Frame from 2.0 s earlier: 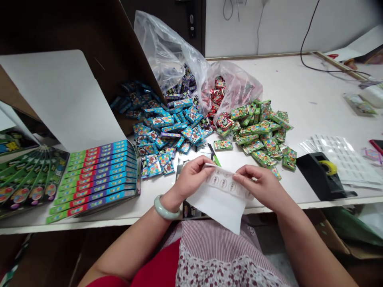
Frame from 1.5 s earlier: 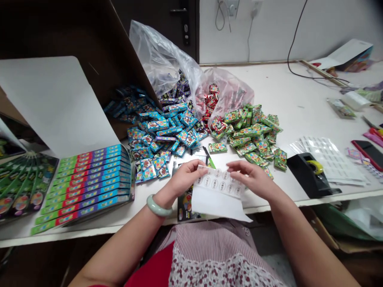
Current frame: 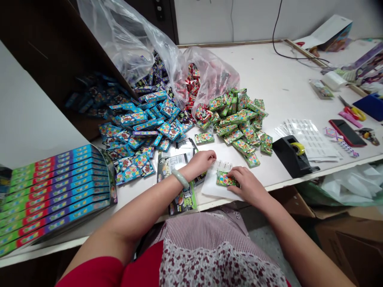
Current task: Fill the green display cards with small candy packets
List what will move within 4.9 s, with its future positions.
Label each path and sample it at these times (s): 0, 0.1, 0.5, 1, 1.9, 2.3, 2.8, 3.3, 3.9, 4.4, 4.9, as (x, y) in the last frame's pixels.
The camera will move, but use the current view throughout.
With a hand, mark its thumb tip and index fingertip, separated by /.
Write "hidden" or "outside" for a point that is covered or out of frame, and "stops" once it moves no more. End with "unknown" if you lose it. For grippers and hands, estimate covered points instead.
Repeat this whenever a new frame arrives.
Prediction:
green and black display card sleeve: (181, 194) (181, 194) (181, 185) (181, 186) (186, 201) (186, 202) (185, 206) (187, 209) (178, 205) (173, 201) (173, 199)
left hand: (214, 160)/(218, 162) (215, 160)/(218, 161) (179, 156)/(179, 150) (165, 162)/(163, 156) (156, 180)/(154, 174) (156, 179)/(153, 176) (155, 192)/(154, 191) (158, 197)/(159, 195) (157, 186)/(158, 185) (161, 178)/(159, 177) (163, 176)/(161, 174)
right hand: (230, 187)/(227, 177) (230, 186)/(227, 177) (229, 185)/(227, 178) (219, 166)/(218, 152) (178, 175)/(181, 171) (171, 175)/(175, 174) (179, 187)/(175, 185) (184, 191)/(176, 191) (181, 180)/(176, 179) (216, 165)/(212, 156) (243, 169)/(241, 169)

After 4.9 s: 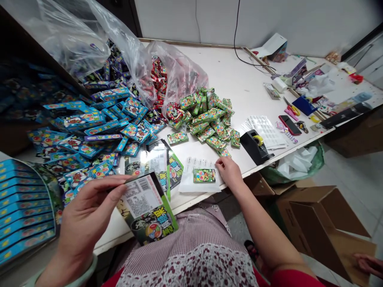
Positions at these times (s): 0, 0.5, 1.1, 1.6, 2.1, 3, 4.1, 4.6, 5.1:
green and black display card sleeve: (147, 209) (150, 211) (135, 224) (142, 218) (113, 199) hidden (139, 198) (139, 198) (149, 188)
green candy packet: hidden hidden hidden hidden (214, 142) (198, 145) (145, 177) (144, 185) (175, 166)
left hand: (127, 186)/(125, 184) (136, 187)/(136, 185) (133, 190)/(133, 187) (140, 188)/(132, 187) (79, 177)/(71, 170) unknown
right hand: (217, 165)/(215, 165) (208, 164)/(209, 166) (138, 178)/(142, 180) (138, 183)/(144, 179) (207, 145)/(207, 141) (205, 144)/(208, 147) (153, 183)/(162, 171) (161, 204)/(146, 170) (178, 176)/(168, 160)

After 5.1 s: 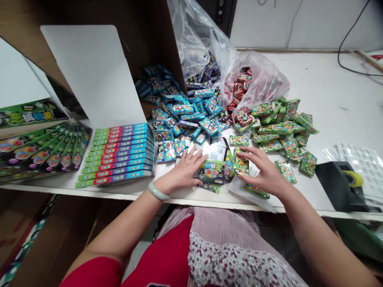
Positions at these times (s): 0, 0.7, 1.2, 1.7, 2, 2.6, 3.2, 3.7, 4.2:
green and black display card sleeve: (208, 171) (204, 168) (200, 166) (198, 162) (199, 168) (192, 164) (196, 163) (203, 159) (209, 162)
green candy packet: (241, 162) (231, 167) (226, 166) hidden hidden hidden hidden hidden hidden
red candy packet: hidden (243, 117) (243, 117) (243, 117) (243, 117) (245, 118) (243, 137) (235, 158) (229, 162)
left hand: (201, 184)/(208, 157) (201, 182)/(206, 152) (196, 179)/(197, 150) (194, 176)/(196, 150) (197, 182)/(198, 154) (192, 178)/(189, 151) (196, 178)/(194, 150) (200, 173)/(202, 144) (203, 182)/(204, 150)
right hand: (240, 172)/(236, 154) (232, 179)/(226, 160) (222, 172)/(221, 154) (219, 155)/(215, 146) (230, 149)/(231, 138) (246, 119)/(249, 119) (239, 145)/(244, 124) (242, 169)/(230, 140) (229, 172)/(223, 142)

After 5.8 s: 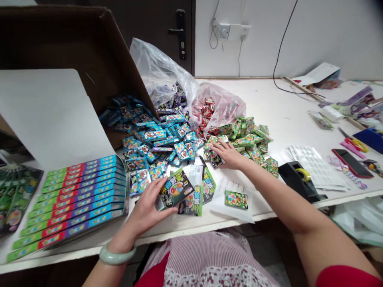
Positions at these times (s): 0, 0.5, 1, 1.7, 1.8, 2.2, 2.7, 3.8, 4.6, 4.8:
green and black display card sleeve: (174, 191) (181, 186) (186, 192) (163, 194) (161, 193) (174, 189) (176, 195) (181, 193) (183, 200) (188, 210)
purple candy packet: (215, 155) (208, 180) hidden hidden hidden hidden hidden hidden hidden hidden
blue candy packet: hidden hidden hidden (178, 150) (180, 149) (191, 174) (194, 184) (200, 183) (187, 167) (191, 180)
left hand: (175, 206)/(169, 178) (179, 205)/(174, 174) (183, 212)/(178, 177) (166, 211)/(156, 182) (164, 210)/(153, 181) (176, 208)/(168, 178) (178, 214)/(171, 181) (181, 213)/(172, 181) (180, 193)/(173, 173) (183, 201)/(178, 177)
right hand: (217, 166)/(208, 150) (218, 188)/(197, 169) (202, 202)/(192, 174) (181, 158)/(177, 150) (186, 155)/(183, 149) (206, 186)/(195, 184) (203, 193)/(196, 185) (202, 180)/(199, 169) (195, 182)/(199, 164) (201, 188)/(205, 176)

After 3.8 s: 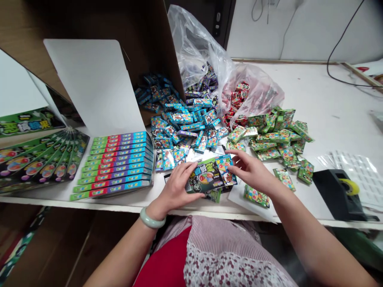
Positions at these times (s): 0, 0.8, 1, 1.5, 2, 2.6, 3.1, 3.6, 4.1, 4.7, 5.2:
green and black display card sleeve: (205, 176) (208, 183) (212, 193) (210, 201) (205, 201) (204, 205) (206, 203) (205, 203) (208, 194) (209, 193) (209, 202)
blue candy packet: (226, 171) (215, 152) (217, 165) hidden hidden hidden hidden hidden hidden hidden hidden
left hand: (203, 194)/(198, 163) (205, 176)/(200, 155) (207, 184)/(203, 160) (203, 171)/(200, 170) (204, 170)/(199, 170) (198, 185)/(197, 183) (200, 185)/(199, 180) (200, 183)/(203, 177) (200, 174)/(201, 172) (200, 171)/(201, 169) (206, 177)/(205, 178)
right hand: (229, 167)/(226, 156) (223, 168)/(228, 151) (227, 175)/(232, 165) (224, 173)/(224, 167) (211, 173)/(215, 171) (216, 187)/(211, 183) (218, 180)/(219, 183) (221, 184)/(218, 182) (240, 178)/(237, 168) (276, 184)/(277, 187) (218, 173)/(221, 177)

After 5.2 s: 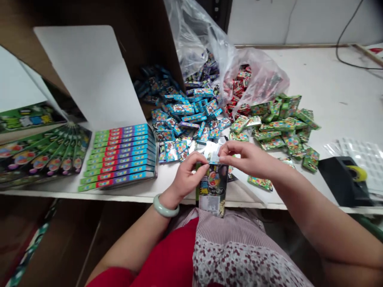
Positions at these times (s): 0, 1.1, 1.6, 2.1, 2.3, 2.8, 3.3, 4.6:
green and black display card sleeve: (212, 189) (215, 181) (133, 138) (81, 136) (80, 138) (88, 132) (104, 147) hidden
display box with white-lined lid: (119, 156) (119, 156) (119, 156) (119, 156) (119, 156) (119, 156) (119, 156) (65, 176)
left hand: (209, 165)/(208, 166) (190, 211)/(194, 198) (99, 162)/(107, 154) (107, 158)/(110, 156) (106, 160)/(110, 155) (105, 162)/(112, 157) (68, 157)/(79, 157) outside/(28, 136)
right hand: (220, 160)/(224, 164) (223, 152)/(217, 161) (152, 141)/(153, 127) (113, 137)/(94, 126) (114, 139)/(91, 131) (114, 141)/(100, 127) (126, 146)/(113, 145) (104, 110)/(109, 136)

